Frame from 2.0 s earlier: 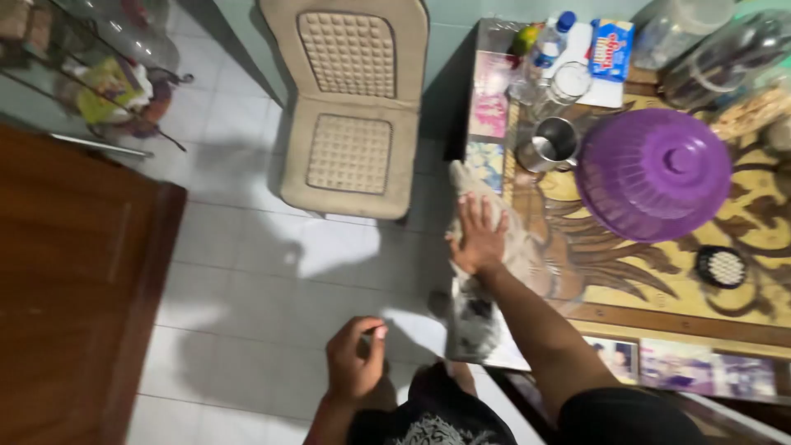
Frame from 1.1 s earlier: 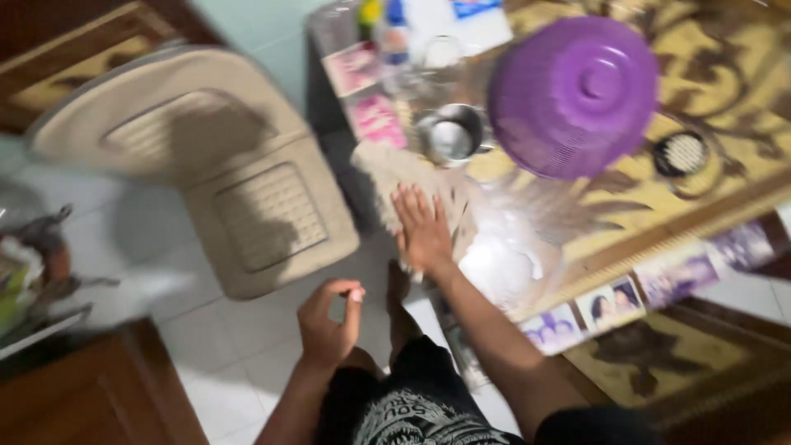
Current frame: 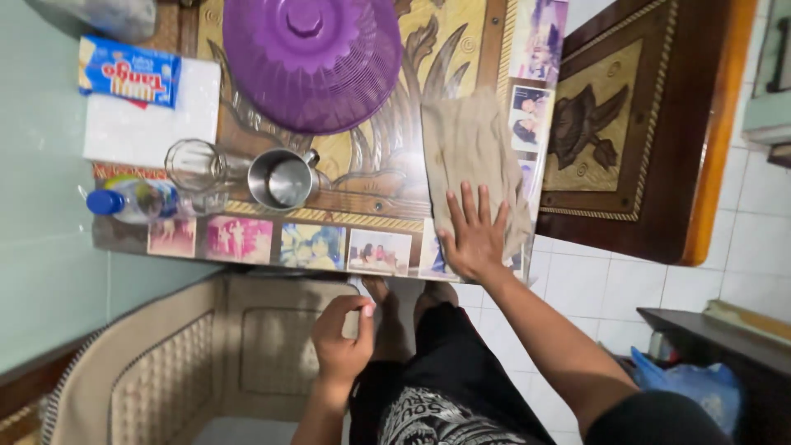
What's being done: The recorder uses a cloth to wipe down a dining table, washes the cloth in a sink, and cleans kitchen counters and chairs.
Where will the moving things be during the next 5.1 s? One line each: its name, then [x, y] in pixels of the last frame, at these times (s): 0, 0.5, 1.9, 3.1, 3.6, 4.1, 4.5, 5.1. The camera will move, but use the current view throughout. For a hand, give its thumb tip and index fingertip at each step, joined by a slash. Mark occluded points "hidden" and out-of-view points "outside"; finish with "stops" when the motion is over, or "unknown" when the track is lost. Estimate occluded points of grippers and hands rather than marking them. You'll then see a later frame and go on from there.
beige cleaning cloth: [473, 167] [509, 70] [506, 175] outside outside outside outside outside
left hand: [367, 305]/[366, 302] [380, 252]/[378, 247] [402, 317]/[402, 313] outside outside outside outside outside
right hand: [440, 223]/[452, 185] [462, 83]/[498, 48] [467, 223]/[473, 194] outside outside outside outside outside

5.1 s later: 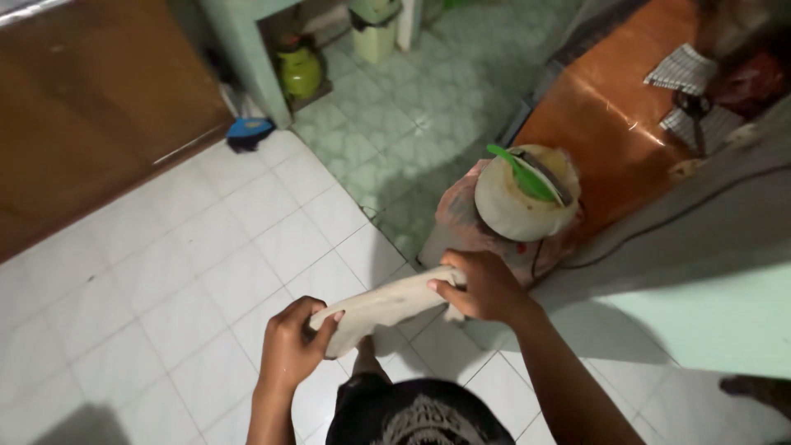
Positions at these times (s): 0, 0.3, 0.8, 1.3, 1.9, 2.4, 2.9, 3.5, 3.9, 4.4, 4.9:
beige cleaning cloth: [386, 307] [356, 165] [361, 15] outside outside outside outside outside outside outside outside
left hand: [338, 314]/[326, 312] [313, 177]/[304, 178] [337, 8]/[334, 17] outside outside outside outside outside outside outside outside
right hand: [433, 288]/[450, 280] [400, 159]/[411, 153] outside/[388, 11] outside outside outside outside outside outside outside outside

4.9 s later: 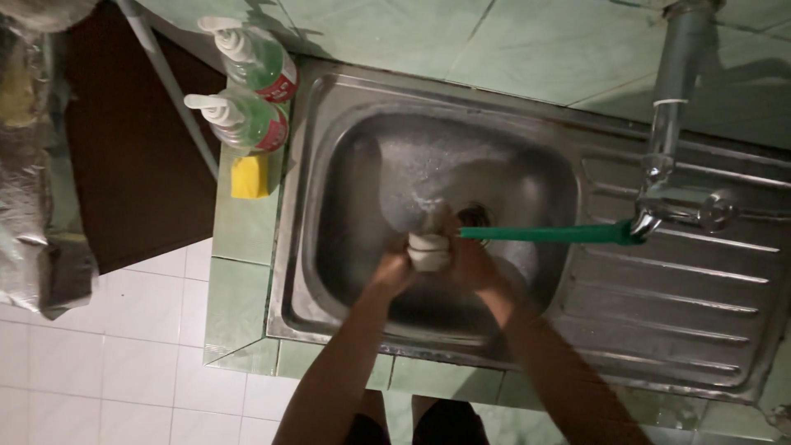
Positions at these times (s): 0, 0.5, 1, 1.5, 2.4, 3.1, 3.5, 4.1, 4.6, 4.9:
beige cleaning cloth: [429, 247] [444, 230] [419, 225] [439, 242] [432, 227] [476, 334] [450, 302] [448, 281] [465, 320] [471, 335]
chrome tap handle: [704, 210] [704, 210] [704, 210] [704, 210] [678, 212] [767, 312] stops
left hand: [408, 231]/[423, 224] [458, 247]/[450, 229] [417, 245]/[419, 228] [439, 263]/[434, 217] [441, 232]/[442, 221] [447, 342]/[446, 278] [451, 335]/[441, 239] [448, 297]/[430, 280] [450, 339]/[456, 272] [464, 382]/[454, 304]
right hand: [428, 256]/[430, 222] [450, 235]/[455, 231] [411, 257]/[406, 236] [434, 269]/[441, 223] [593, 256]/[629, 225] [470, 402]/[506, 336] [459, 304]/[458, 266] [445, 289]/[468, 286] [456, 362]/[465, 292] [494, 369]/[501, 297]

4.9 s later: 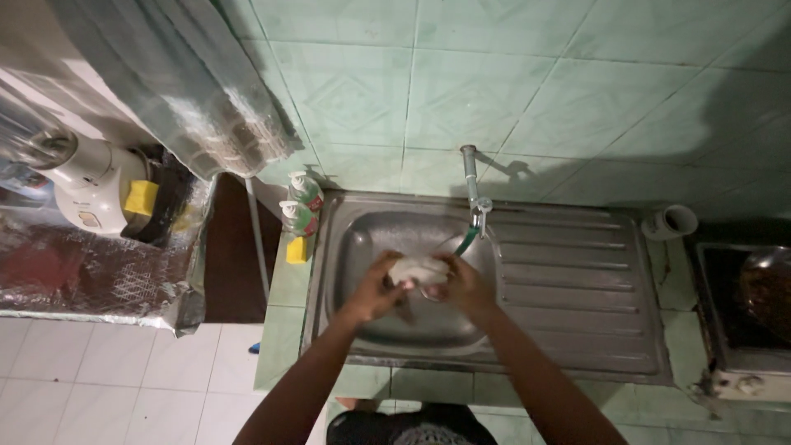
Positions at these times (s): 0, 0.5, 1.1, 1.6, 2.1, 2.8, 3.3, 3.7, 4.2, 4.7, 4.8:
beige cleaning cloth: [418, 273] [411, 270] [428, 273] [427, 279] [434, 270] [381, 273] [417, 271] [416, 273] [430, 251] [422, 256] [424, 253]
left hand: [414, 287]/[409, 264] [395, 261]/[390, 249] [406, 265]/[394, 246] [407, 266]/[405, 266] [399, 285]/[403, 255] [410, 288]/[403, 249] [394, 265]/[399, 265] [396, 252]/[404, 254] [417, 272]/[420, 241] [390, 254]/[404, 245] [371, 252]/[385, 253]
right hand: [429, 285]/[432, 261] [441, 262]/[438, 268] [444, 254]/[449, 268] [445, 297]/[450, 282] [468, 272]/[469, 258] [426, 283]/[426, 254] [444, 249]/[437, 259] [446, 253]/[446, 268] [444, 257]/[430, 256] [440, 258]/[437, 250] [472, 246]/[469, 246]

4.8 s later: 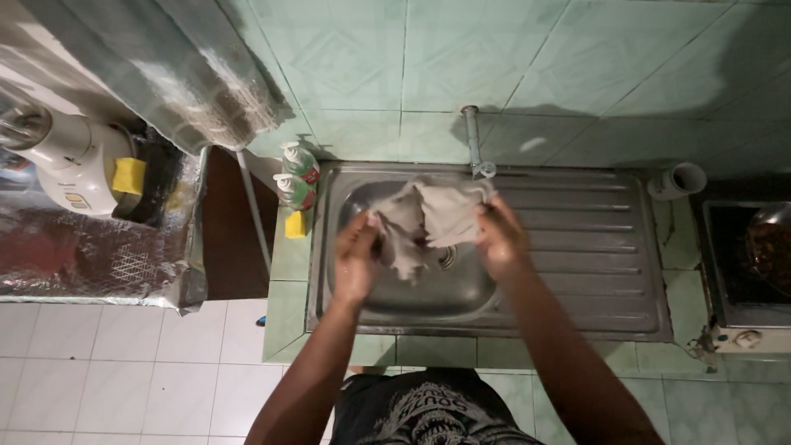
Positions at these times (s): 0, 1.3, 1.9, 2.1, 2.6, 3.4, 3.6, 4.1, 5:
beige cleaning cloth: [429, 222] [410, 255] [403, 246] [385, 257] [338, 189] [336, 180] [336, 183] [339, 185] [344, 182]
left hand: [375, 224]/[389, 224] [376, 254]/[379, 259] [364, 258]/[363, 248] [359, 236]/[356, 221] [262, 170]/[268, 168] [279, 171]/[280, 167] stops
right hand: [479, 214]/[475, 214] [447, 239]/[467, 209] [431, 247]/[421, 235] [417, 246]/[408, 249] [355, 182]/[336, 182] [368, 166]/[337, 162] [371, 166]/[340, 163] [372, 165]/[339, 164] [376, 163]/[351, 161]

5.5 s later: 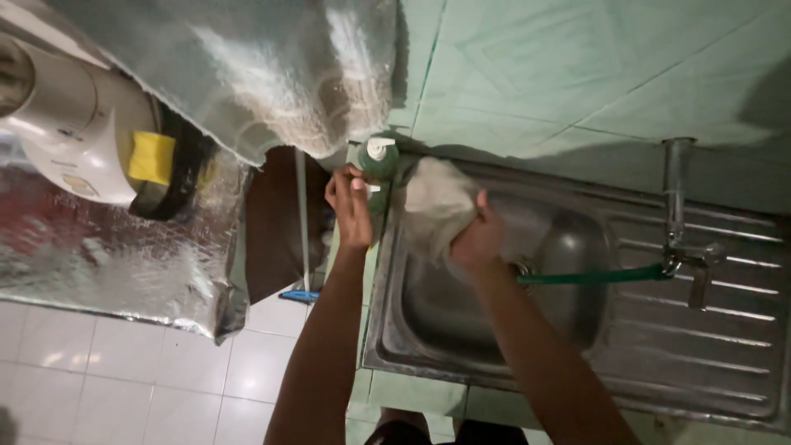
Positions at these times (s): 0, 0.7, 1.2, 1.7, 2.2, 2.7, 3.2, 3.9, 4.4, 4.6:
beige cleaning cloth: [438, 204] [438, 209] [426, 196] [458, 205] [521, 274] [549, 330] [557, 371] [569, 328] [560, 326] [571, 316]
left hand: [360, 176]/[361, 169] [363, 181]/[366, 171] [364, 181]/[366, 168] [371, 193]/[368, 170] [458, 288]/[481, 278] [501, 285]/[530, 289] [596, 412]/[584, 381] [557, 322]/[570, 299] [554, 351]/[538, 318] [547, 330]/[512, 299]
right hand: [484, 189]/[441, 178] [485, 191]/[443, 180] [461, 180]/[431, 166] [507, 189]/[457, 175] [533, 315]/[532, 282] [552, 399]/[548, 337] [563, 350]/[562, 332] [569, 347]/[582, 339] [559, 357]/[556, 306] [580, 351]/[610, 310]

